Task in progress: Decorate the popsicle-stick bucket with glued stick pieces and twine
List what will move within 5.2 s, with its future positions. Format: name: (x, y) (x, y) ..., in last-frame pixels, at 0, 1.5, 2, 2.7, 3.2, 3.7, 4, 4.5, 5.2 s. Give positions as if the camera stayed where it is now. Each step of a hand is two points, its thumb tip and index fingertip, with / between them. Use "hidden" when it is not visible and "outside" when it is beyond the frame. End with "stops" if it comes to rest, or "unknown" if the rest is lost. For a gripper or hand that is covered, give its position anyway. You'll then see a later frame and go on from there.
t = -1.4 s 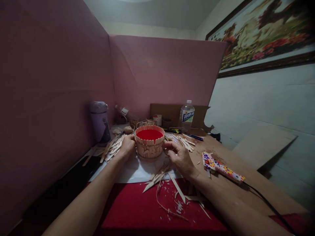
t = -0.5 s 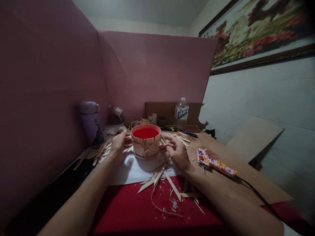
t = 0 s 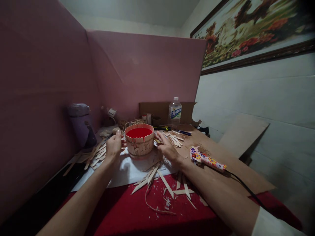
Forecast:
left hand: (121, 130)/(125, 138) (124, 129)/(130, 137) (133, 138)/(134, 137) (138, 140)/(138, 129) (139, 139)/(139, 129) (140, 138)/(137, 128) (139, 137)/(138, 129) (138, 134)/(138, 129) (139, 136)/(139, 130)
right hand: (160, 148)/(154, 132) (158, 149)/(152, 135) (153, 146)/(148, 138) (151, 144)/(148, 139) stops

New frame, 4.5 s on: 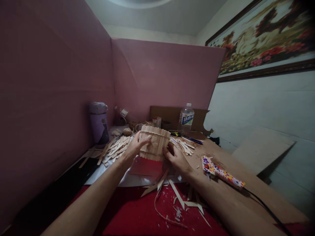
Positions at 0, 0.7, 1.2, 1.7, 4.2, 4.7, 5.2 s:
right hand: (163, 146)/(160, 143) (163, 147)/(160, 142) (163, 147)/(161, 142) (161, 152)/(161, 142) (166, 150)/(163, 145) (166, 150)/(163, 146) (180, 137)/(180, 140)

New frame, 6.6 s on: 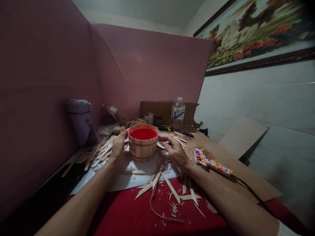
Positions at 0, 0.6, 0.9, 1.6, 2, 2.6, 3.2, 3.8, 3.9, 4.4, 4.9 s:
left hand: (125, 127)/(134, 129) (125, 129)/(130, 134) (126, 129)/(133, 133) (128, 129)/(134, 132) stops

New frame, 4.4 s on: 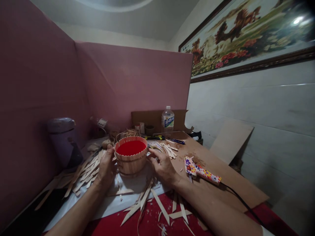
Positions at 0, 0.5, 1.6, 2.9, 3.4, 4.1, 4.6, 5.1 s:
left hand: (113, 146)/(122, 146) (113, 146)/(123, 147) (112, 147)/(122, 145) (116, 148)/(125, 144) (118, 148)/(126, 144) (123, 150)/(125, 147) (115, 148)/(126, 144) (108, 147)/(117, 151)

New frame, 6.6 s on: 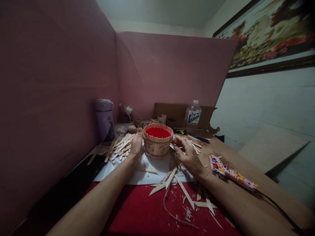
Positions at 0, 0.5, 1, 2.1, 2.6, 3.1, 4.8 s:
right hand: (175, 147)/(173, 135) (172, 150)/(171, 134) (171, 150)/(170, 136) (177, 144)/(174, 132) (180, 142)/(174, 132) (179, 143)/(173, 132) (183, 138)/(175, 134)

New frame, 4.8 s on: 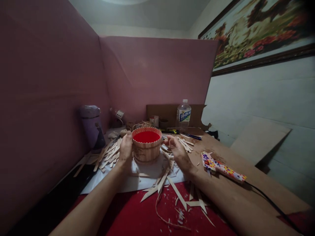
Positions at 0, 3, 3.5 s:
right hand: (172, 139)/(165, 135) (182, 142)/(187, 147) (197, 138)/(194, 136)

